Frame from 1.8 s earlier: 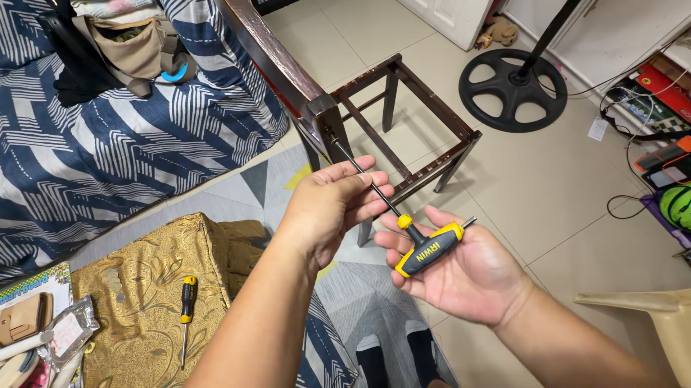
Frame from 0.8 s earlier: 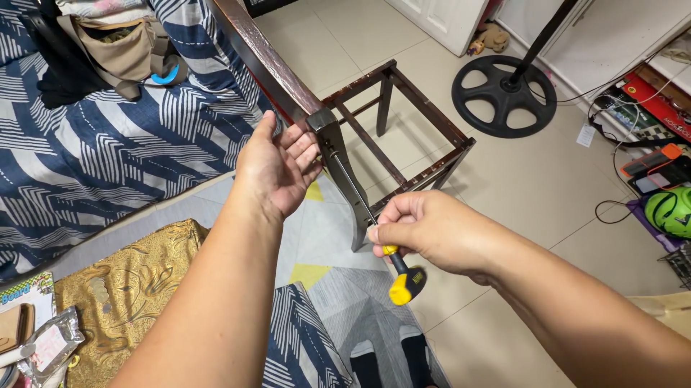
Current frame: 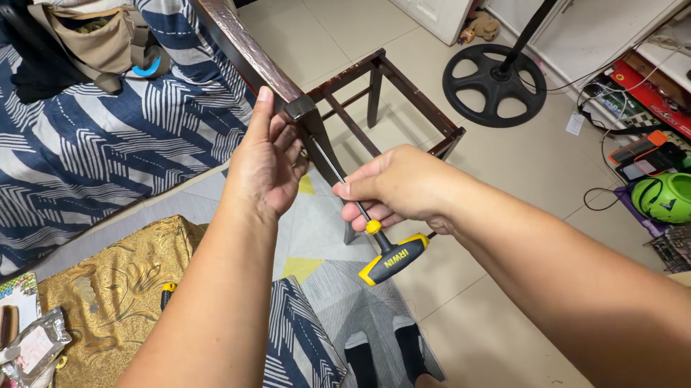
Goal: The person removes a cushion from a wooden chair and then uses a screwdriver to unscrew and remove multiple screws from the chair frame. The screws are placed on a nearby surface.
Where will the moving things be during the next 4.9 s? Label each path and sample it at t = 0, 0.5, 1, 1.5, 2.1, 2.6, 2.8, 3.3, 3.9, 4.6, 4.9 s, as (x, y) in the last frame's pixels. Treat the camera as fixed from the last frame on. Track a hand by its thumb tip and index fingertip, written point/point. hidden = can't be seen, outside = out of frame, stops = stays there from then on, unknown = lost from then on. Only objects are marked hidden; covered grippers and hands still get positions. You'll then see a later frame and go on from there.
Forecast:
black and yellow T-handle hex key: (379, 236) (383, 241) (382, 245) (386, 246) (386, 244) (404, 271) (411, 277) (432, 288) (483, 279) (429, 282) (347, 346)
long brass bolt: (311, 136) (314, 143) (315, 146) (313, 148) (322, 144) (330, 152) (332, 154) (368, 140) (427, 148) (358, 227) (262, 315)
left hand: (261, 89)/(307, 101) (244, 104)/(298, 110) (250, 142)/(276, 134) (295, 162)/(309, 156) (313, 140)/(332, 140) (330, 163)/(347, 159) (337, 169)/(353, 163) (371, 164)/(383, 161) (414, 166)/(427, 176) (329, 226)/(346, 210) (257, 303)/(267, 296)
right hand: (342, 190)/(342, 199) (346, 196)/(344, 202) (349, 200)/(344, 205) (350, 199)/(347, 205) (346, 201)/(352, 200) (372, 214)/(361, 224) (381, 220)/(367, 227) (407, 226)/(390, 233) (461, 202)/(433, 208) (361, 220)/(359, 230) (272, 302)/(280, 316)

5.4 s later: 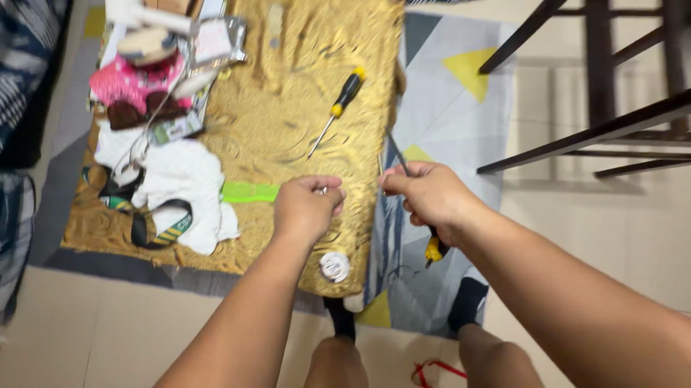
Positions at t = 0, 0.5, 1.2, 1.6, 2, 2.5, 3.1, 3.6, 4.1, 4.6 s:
black and yellow T-handle hex key: (434, 242) (392, 233) (399, 214) (635, 224) outside (662, 204) (650, 204) (687, 211) (631, 220) (632, 200)
long brass bolt: (381, 172) (355, 189) (329, 185) (329, 185) (329, 185) (329, 185) hidden hidden hidden hidden
left hand: (341, 190)/(341, 182) (339, 195)/(339, 184) (396, 192)/(401, 185) (656, 229)/(624, 201) outside (674, 178)/(663, 159) (661, 180)/(652, 159) (619, 118)/(627, 92) (654, 120)/(653, 88) (632, 156)/(627, 163)
right hand: (381, 181)/(385, 185) (357, 191)/(363, 198) (406, 166)/(389, 167) (684, 162)/(622, 155) outside (681, 216)/(653, 212) (670, 209)/(635, 206) outside/(672, 178) (638, 235)/(664, 175) (658, 231)/outside

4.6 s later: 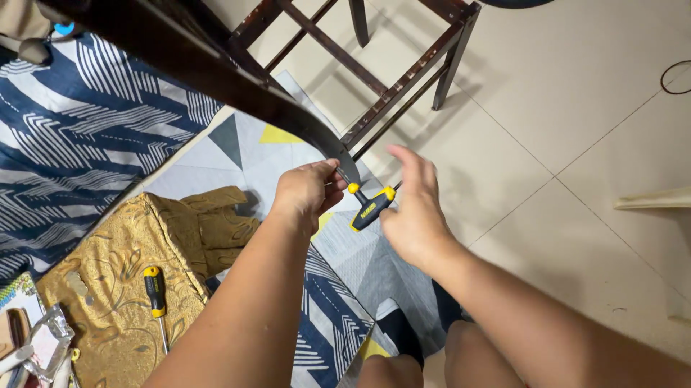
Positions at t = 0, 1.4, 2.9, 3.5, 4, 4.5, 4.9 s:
black and yellow T-handle hex key: (360, 196) (366, 209) (363, 219) (371, 214) (365, 220) stops
left hand: (334, 162)/(339, 168) (332, 168)/(332, 170) (330, 167)/(329, 162) (329, 168)/(328, 163) (329, 164)/(330, 158) (327, 165)/(323, 160) (321, 164)/(315, 160)
right hand: (390, 207)/(393, 146) (395, 195)/(381, 206) (406, 213)/(393, 198) (395, 231)/(379, 219) (387, 228)/(375, 233) (404, 206)/(373, 235) (406, 208)/(378, 220)

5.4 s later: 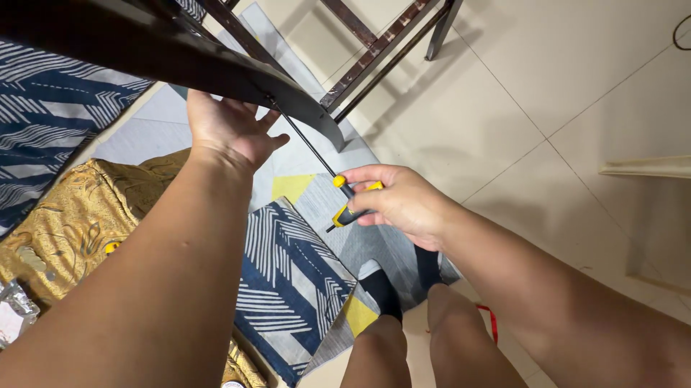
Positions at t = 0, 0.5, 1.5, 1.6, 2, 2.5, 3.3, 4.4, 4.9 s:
black and yellow T-handle hex key: (345, 189) (345, 191) (355, 191) (357, 193) (350, 200) (353, 185) (353, 174) (369, 168) (358, 183)
long brass bolt: (272, 102) (274, 105) (280, 114) (281, 118) (277, 114) (275, 107) (276, 94) (277, 102) (279, 104)
left hand: (201, 66)/(251, 66) (201, 69)/(246, 70) (213, 81)/(252, 77) (214, 80)/(251, 78) (206, 77)/(246, 70) (201, 76)/(244, 63) (202, 78)/(252, 60) (206, 73)/(252, 77) (212, 68)/(253, 73)
right hand: (352, 201)/(342, 179) (326, 177)/(326, 181) (325, 171)/(331, 174) (330, 172)/(335, 171) (316, 166)/(319, 173) (309, 154)/(314, 151) (309, 142)/(317, 135) (305, 136)/(311, 121) (288, 127)/(279, 115)

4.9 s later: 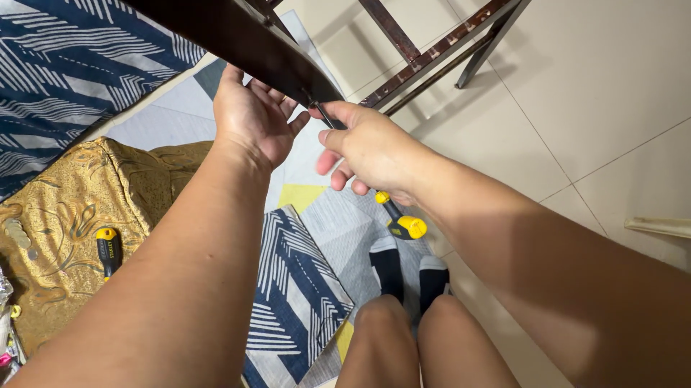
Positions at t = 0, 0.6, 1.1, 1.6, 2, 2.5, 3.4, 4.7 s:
black and yellow T-handle hex key: (389, 206) (376, 192) (391, 207) (453, 255) (410, 347) outside outside (351, 354)
long brass bolt: (313, 102) (317, 110) (321, 117) (383, 161) (211, 329) outside (154, 376) outside
small silver nut: hidden hidden (313, 153) (346, 167) (226, 298) outside outside outside
left hand: (239, 51)/(285, 64) (281, 99)/(287, 80) (289, 131)/(319, 129) (313, 139)/(350, 131) (263, 243)/(274, 208) outside/(144, 373) (167, 360)/(171, 353) (339, 352)/(365, 367)
right hand: (321, 130)/(309, 115) (312, 100)/(321, 120) (327, 135)/(327, 142) (381, 177)/(386, 185) (297, 279)/(307, 279) outside (210, 345)/(211, 360) (307, 283)/(306, 278)

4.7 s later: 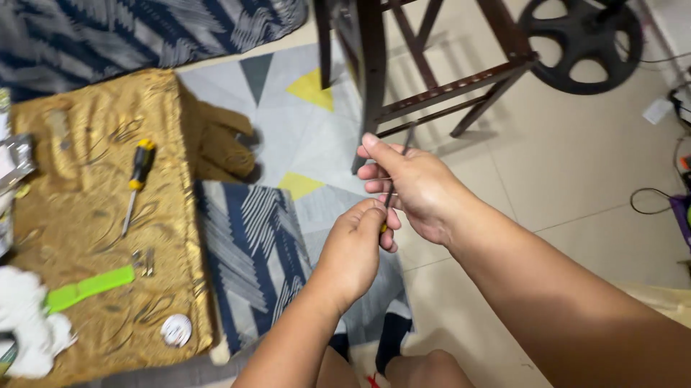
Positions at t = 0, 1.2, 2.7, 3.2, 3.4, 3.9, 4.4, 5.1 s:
black and yellow T-handle hex key: (387, 216) (421, 154) (414, 169) (412, 150) (410, 153) stops
left hand: (380, 209)/(394, 228) (417, 142)/(418, 141) (373, 125)/(378, 90) (396, 121)/(388, 117) (409, 127)/(405, 136) (404, 127)/(406, 135) (403, 130)/(408, 131) (401, 126)/(402, 120)
right hand: (377, 145)/(364, 157) (415, 160)/(420, 134) (411, 155)/(405, 142) (411, 171)/(408, 163) (409, 171)/(405, 159) (413, 174)/(427, 141) (439, 167)/(409, 169) (431, 171)/(439, 157)

